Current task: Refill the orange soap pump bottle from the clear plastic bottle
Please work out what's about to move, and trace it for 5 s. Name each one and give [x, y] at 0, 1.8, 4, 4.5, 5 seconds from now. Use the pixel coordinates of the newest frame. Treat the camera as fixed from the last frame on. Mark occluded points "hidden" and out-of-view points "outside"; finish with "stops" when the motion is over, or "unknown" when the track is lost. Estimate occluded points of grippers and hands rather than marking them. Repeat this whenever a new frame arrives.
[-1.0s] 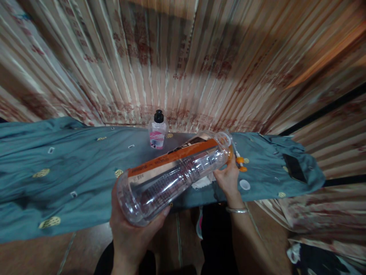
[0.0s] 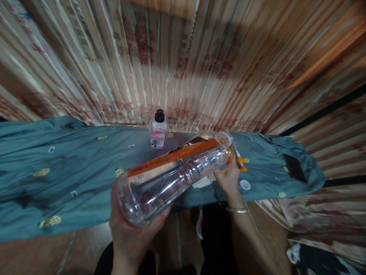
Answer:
clear plastic bottle with orange label: [174, 178] hidden hidden [174, 171] [173, 167]

